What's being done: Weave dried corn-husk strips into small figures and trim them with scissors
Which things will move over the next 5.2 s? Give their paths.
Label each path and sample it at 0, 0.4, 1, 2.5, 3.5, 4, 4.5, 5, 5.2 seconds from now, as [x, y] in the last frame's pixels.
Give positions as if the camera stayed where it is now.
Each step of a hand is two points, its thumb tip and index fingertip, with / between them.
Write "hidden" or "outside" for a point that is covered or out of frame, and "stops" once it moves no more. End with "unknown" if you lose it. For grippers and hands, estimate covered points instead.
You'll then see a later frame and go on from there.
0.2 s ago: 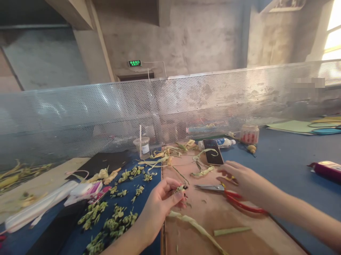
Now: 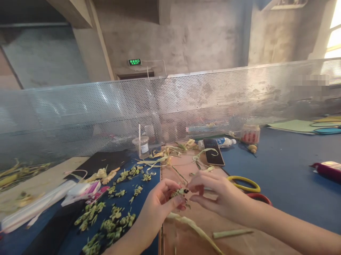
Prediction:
small woven corn-husk figure: [180, 193] [180, 194] [181, 199] [187, 201] [187, 204] [189, 205] [190, 210] stops
left hand: [184, 198]/[180, 193] [185, 199]/[181, 194] [187, 203]/[184, 197] [186, 202]/[185, 199] [186, 202]/[184, 202] [188, 205]/[185, 203] [190, 210]/[189, 208] stops
right hand: [194, 201]/[191, 195] [193, 196]/[189, 196] [194, 199]/[193, 201] [197, 204]/[192, 203] [196, 208]/[194, 207] [196, 206]/[194, 208] stops

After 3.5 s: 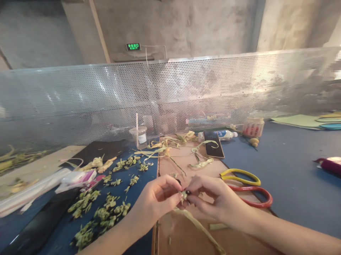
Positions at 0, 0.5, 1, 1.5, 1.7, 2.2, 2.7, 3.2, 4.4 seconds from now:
small woven corn-husk figure: [183, 196] [185, 198] [186, 203] [187, 200] [188, 201] [189, 203] [188, 204] stops
left hand: [182, 195]/[180, 194] [184, 197]/[181, 195] [186, 203]/[185, 201] [187, 199]/[185, 197] [187, 202]/[184, 199] [188, 202]/[185, 200] [189, 205]/[186, 202] [187, 206]/[185, 204] [188, 207]/[184, 204]
right hand: [192, 201]/[191, 199] [193, 198]/[190, 200] [193, 202]/[193, 204] [194, 200]/[192, 200] [194, 200]/[193, 201] [196, 203]/[194, 205] [197, 206]/[194, 206] [197, 208]/[193, 206] [198, 212]/[195, 205]

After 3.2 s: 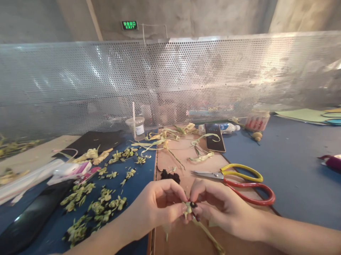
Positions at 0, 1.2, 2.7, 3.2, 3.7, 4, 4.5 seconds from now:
small woven corn-husk figure: [188, 208] [189, 208] [185, 204] [187, 198] [189, 203] [189, 202] [186, 196]
left hand: [186, 207]/[184, 204] [187, 209]/[183, 205] [185, 193]/[191, 197] [183, 191]/[185, 199] [187, 192]/[184, 209] [185, 191]/[183, 205] [182, 187]/[180, 202]
right hand: [198, 210]/[193, 207] [199, 215]/[195, 206] [200, 205]/[191, 199] [195, 192]/[193, 192] [192, 192]/[192, 195] [193, 188]/[192, 192] [192, 193]/[195, 200]

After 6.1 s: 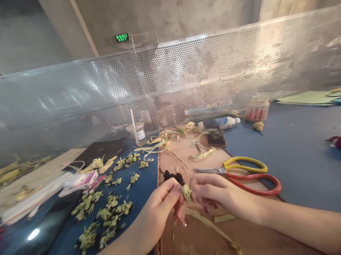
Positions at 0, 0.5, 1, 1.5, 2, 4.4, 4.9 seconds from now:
small woven corn-husk figure: [186, 193] [187, 190] [188, 191] [184, 189] [182, 186] [184, 191] [184, 189]
left hand: [180, 188]/[182, 204] [180, 183]/[178, 198] [181, 184]/[177, 202] [176, 183]/[181, 201] [185, 190]/[185, 193] [189, 182]/[188, 185] [186, 186]/[187, 192]
right hand: [192, 191]/[200, 200] [194, 188]/[199, 193] [193, 184]/[200, 193] [192, 184]/[200, 194] [189, 182]/[195, 193] unknown

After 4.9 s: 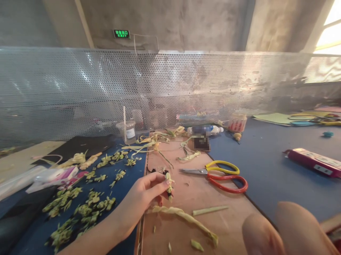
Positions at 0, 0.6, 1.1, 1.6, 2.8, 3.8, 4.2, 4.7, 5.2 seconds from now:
small woven corn-husk figure: [169, 184] [163, 180] [162, 182] [163, 186] [156, 169] [158, 174] [156, 178] [156, 181] [156, 181]
scissors with red and yellow handles: [215, 174] [215, 174] [215, 174] [215, 174] [205, 166] stops
short straight corn-husk strip: [210, 210] [210, 210] [197, 197] [178, 176] [198, 187] stops
left hand: [171, 181]/[171, 187] [165, 182]/[164, 178] [163, 185]/[163, 182] [160, 184]/[161, 179] [157, 171]/[155, 168] [164, 185]/[165, 188] [165, 195]/[167, 191] [165, 196]/[166, 193] [166, 194]/[164, 192]

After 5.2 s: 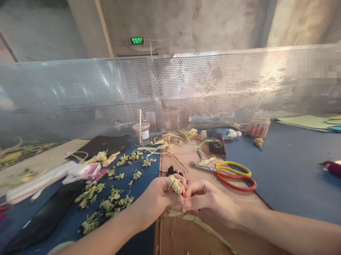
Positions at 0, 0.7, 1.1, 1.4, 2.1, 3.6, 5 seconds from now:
small woven corn-husk figure: [176, 186] [178, 181] [175, 178] [170, 174] [168, 173] [172, 182] [173, 186]
scissors with red and yellow handles: [224, 172] [224, 172] [224, 172] [224, 173] [215, 153] [212, 188] [215, 188]
left hand: [187, 200]/[184, 198] [186, 194]/[187, 189] [182, 185]/[184, 187] [176, 178]/[177, 177] [173, 176]/[176, 176] [180, 191]/[181, 184] [180, 193]/[183, 189]
right hand: [186, 209]/[187, 209] [189, 201]/[188, 205] [189, 186]/[188, 197] [217, 170]/[223, 170] [219, 161]/[221, 151] [220, 200]/[213, 183] [223, 196]/[217, 180]

